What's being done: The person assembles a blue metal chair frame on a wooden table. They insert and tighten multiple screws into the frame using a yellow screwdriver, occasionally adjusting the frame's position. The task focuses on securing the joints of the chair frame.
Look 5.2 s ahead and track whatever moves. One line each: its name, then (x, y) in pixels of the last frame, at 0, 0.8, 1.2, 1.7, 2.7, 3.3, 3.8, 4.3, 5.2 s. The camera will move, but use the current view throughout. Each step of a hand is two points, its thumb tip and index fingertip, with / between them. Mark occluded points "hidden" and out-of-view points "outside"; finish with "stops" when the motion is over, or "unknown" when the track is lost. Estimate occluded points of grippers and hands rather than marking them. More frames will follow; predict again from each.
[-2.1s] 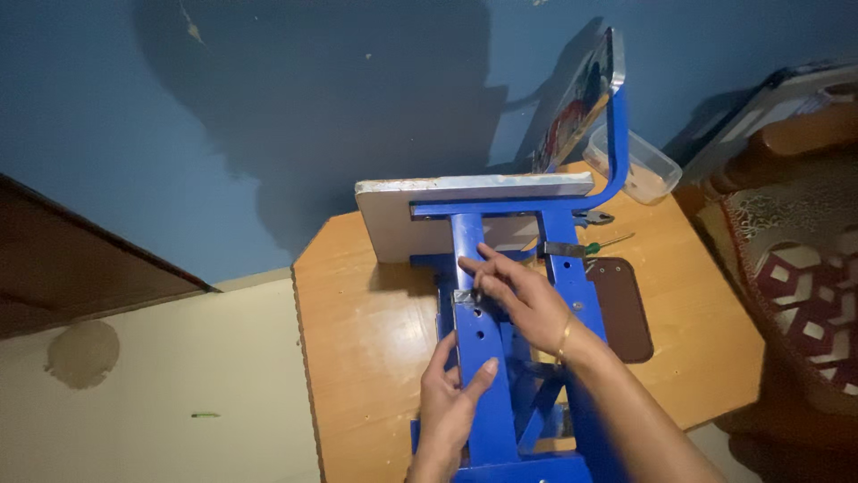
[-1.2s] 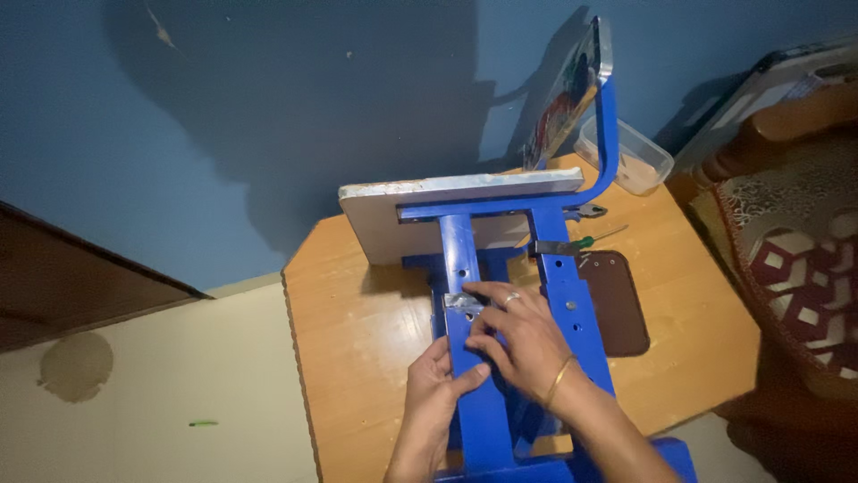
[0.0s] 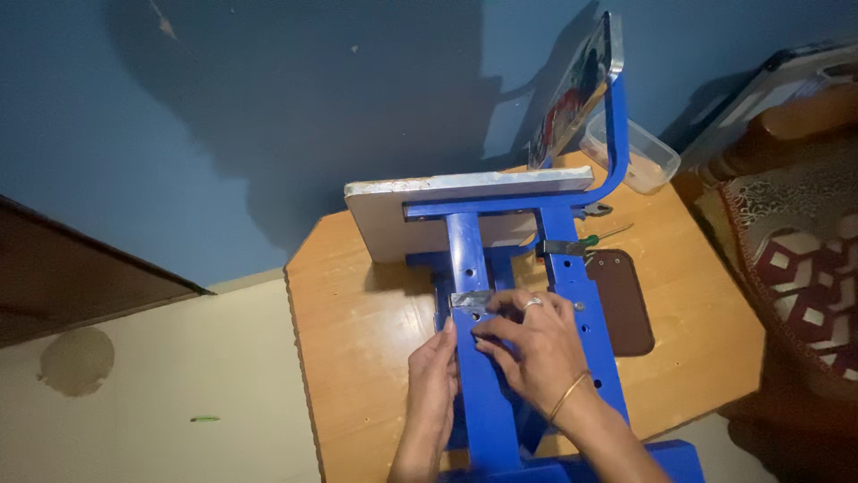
small silver screw: (479, 337) (477, 333) (479, 331) hidden hidden hidden (482, 332) (484, 320) (474, 311)
right hand: (481, 345)/(482, 329) (473, 341)/(486, 331) (479, 333)/(484, 326) (476, 343)/(483, 338) (474, 341)/(478, 331) (469, 344)/(468, 328) (482, 340)/(487, 328) (490, 324)/(494, 314) (475, 315)/(480, 305)

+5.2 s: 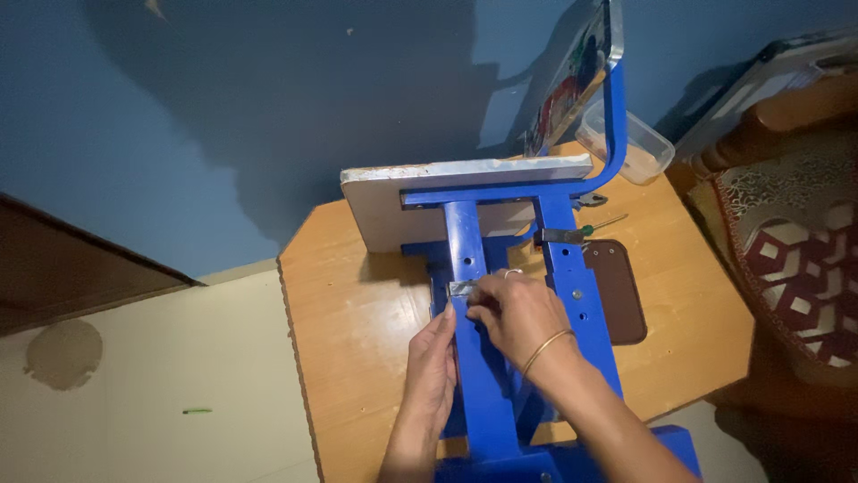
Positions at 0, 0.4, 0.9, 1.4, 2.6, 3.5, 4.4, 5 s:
left hand: (446, 311)/(470, 312) (446, 310)/(471, 312) (447, 311)/(473, 313) (464, 306)/(469, 304) (583, 260)/(578, 258) (603, 240)/(590, 230) (443, 293)/(421, 283) (455, 309)/(441, 299)
right hand: (473, 309)/(477, 299) (476, 304)/(479, 296) (475, 309)/(480, 299) (479, 314)/(473, 303) (617, 253)/(612, 250) (602, 240)/(600, 241) (511, 298)/(500, 293) (483, 276)/(477, 278)

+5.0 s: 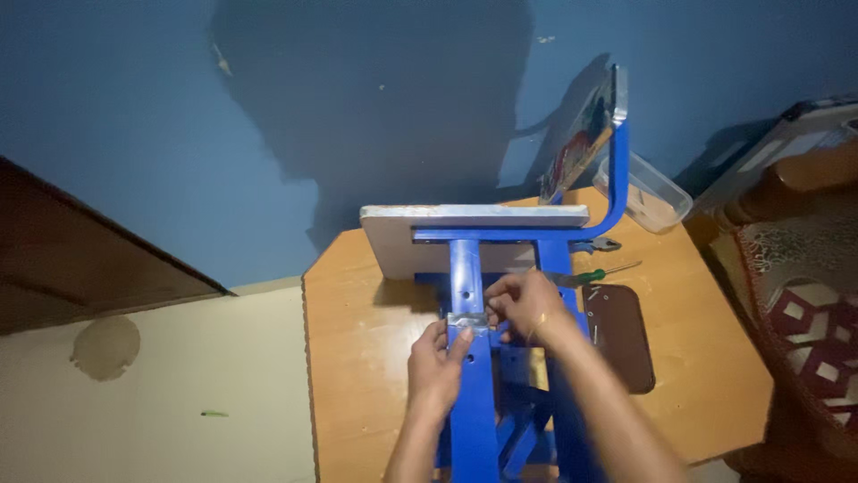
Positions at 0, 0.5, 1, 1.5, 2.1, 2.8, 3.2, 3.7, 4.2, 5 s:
left hand: (468, 328)/(456, 319) (438, 325)/(459, 322) (472, 330)/(476, 320) (469, 344)/(476, 336) (474, 344)/(477, 338) (455, 334)/(466, 326) (468, 340)/(478, 337) (458, 343)/(472, 332) (460, 343)/(475, 327) (466, 337)/(482, 330)
right hand: (495, 300)/(490, 301) (488, 310)/(488, 313) (490, 299)/(489, 295) (469, 334)/(490, 328) (471, 333)/(478, 320) (469, 337)/(479, 325) (470, 336)/(478, 325) (471, 338)/(479, 326) (472, 335)/(480, 325) (474, 331)/(482, 318)

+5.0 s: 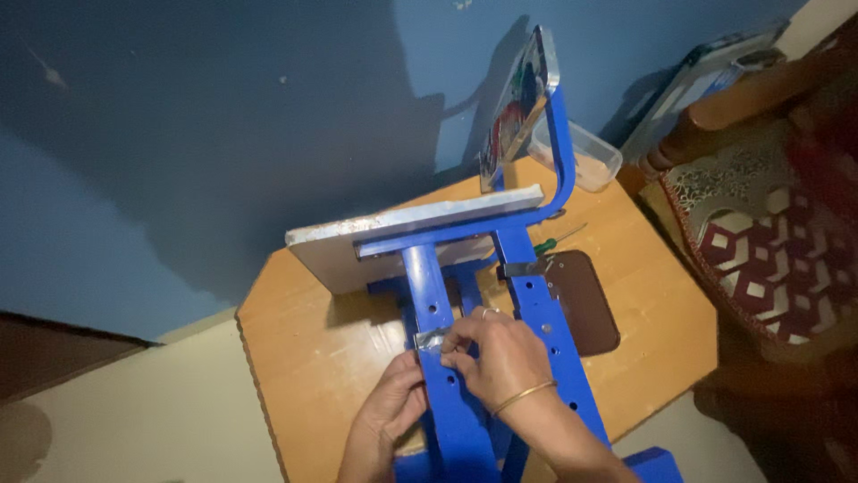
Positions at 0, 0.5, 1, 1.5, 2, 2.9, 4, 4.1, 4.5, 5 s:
left hand: (438, 361)/(453, 348) (421, 352)/(441, 345) (436, 365)/(453, 348) (439, 356)/(456, 342) (440, 365)/(448, 342) (428, 356)/(446, 343) (537, 328)/(510, 300) (538, 324)/(514, 297) (534, 320)/(512, 297) (532, 322)/(507, 306)
right hand: (447, 360)/(453, 344) (445, 364)/(454, 350) (445, 362)/(452, 351) (445, 366)/(451, 348) (445, 356)/(453, 346) (512, 257)/(522, 267) (545, 279)/(529, 290) (547, 283)/(529, 289) (547, 285)/(537, 283) (548, 281)/(539, 296)

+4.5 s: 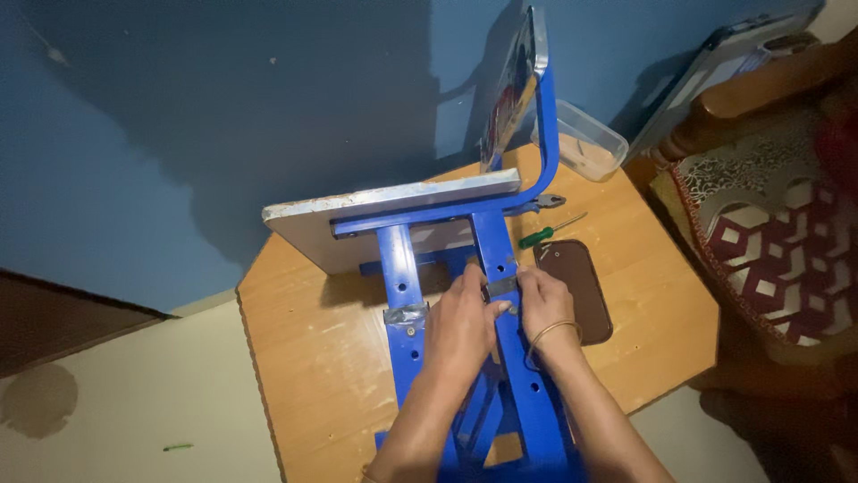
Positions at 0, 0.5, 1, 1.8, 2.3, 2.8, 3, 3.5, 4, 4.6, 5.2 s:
yellow screwdriver: hidden hidden hidden hidden hidden (522, 306) (533, 302) (593, 294) (565, 312) (530, 314) (545, 300)
left hand: (504, 304)/(482, 281) (502, 306)/(478, 290) (492, 316)/(474, 296) (409, 344)/(420, 334) (363, 315)/(375, 311) (384, 323)/(397, 316) (466, 348)/(459, 352) (491, 310)/(504, 310) (494, 314)/(500, 310) (495, 314)/(499, 309) (492, 314)/(491, 303)
right hand: (526, 271)/(519, 269) (527, 268)/(521, 282) (532, 268)/(523, 274) (406, 343)/(415, 344) (560, 269)/(560, 286) (538, 337)/(521, 300) (537, 318)/(530, 290) (576, 306)/(586, 289) (552, 328)/(550, 306) (567, 337)/(538, 319) (568, 314)/(574, 296)

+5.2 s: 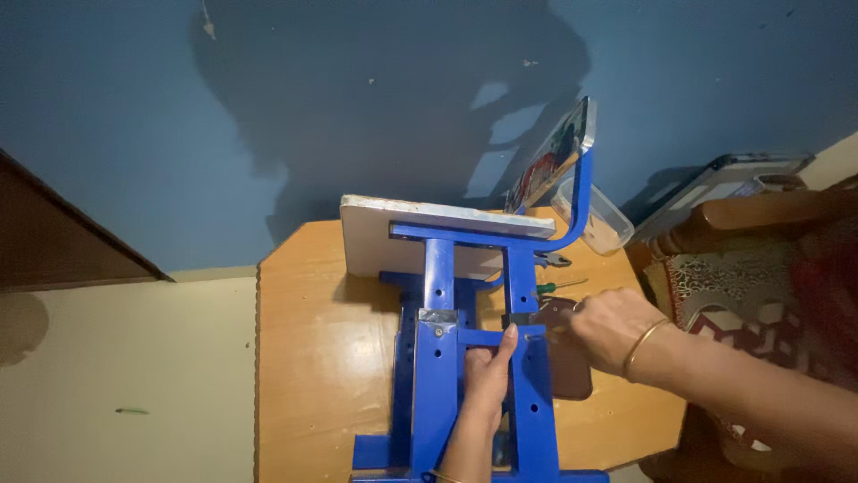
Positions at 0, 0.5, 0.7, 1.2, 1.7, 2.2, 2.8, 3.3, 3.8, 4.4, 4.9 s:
yellow screwdriver: (563, 329) (554, 333) (560, 337) (559, 327) (539, 324) (549, 328) (474, 323) (469, 323) (464, 320) stops
left hand: (514, 331)/(510, 323) (516, 334)/(513, 328) (516, 334)/(510, 325) (516, 331)/(510, 324) (512, 329)/(514, 331) (511, 328)/(513, 337) (420, 308)/(440, 316) (423, 309)/(444, 330) (423, 310)/(439, 324) stops
right hand: (582, 344)/(587, 331) (574, 349)/(582, 335) (593, 361)/(595, 346) (580, 343)/(563, 324) (551, 332)/(554, 324) (565, 336)/(564, 327) (489, 328)/(483, 319) (487, 330)/(481, 320) (472, 322)/(475, 305) (473, 336)/(474, 318) (474, 329)/(486, 329)

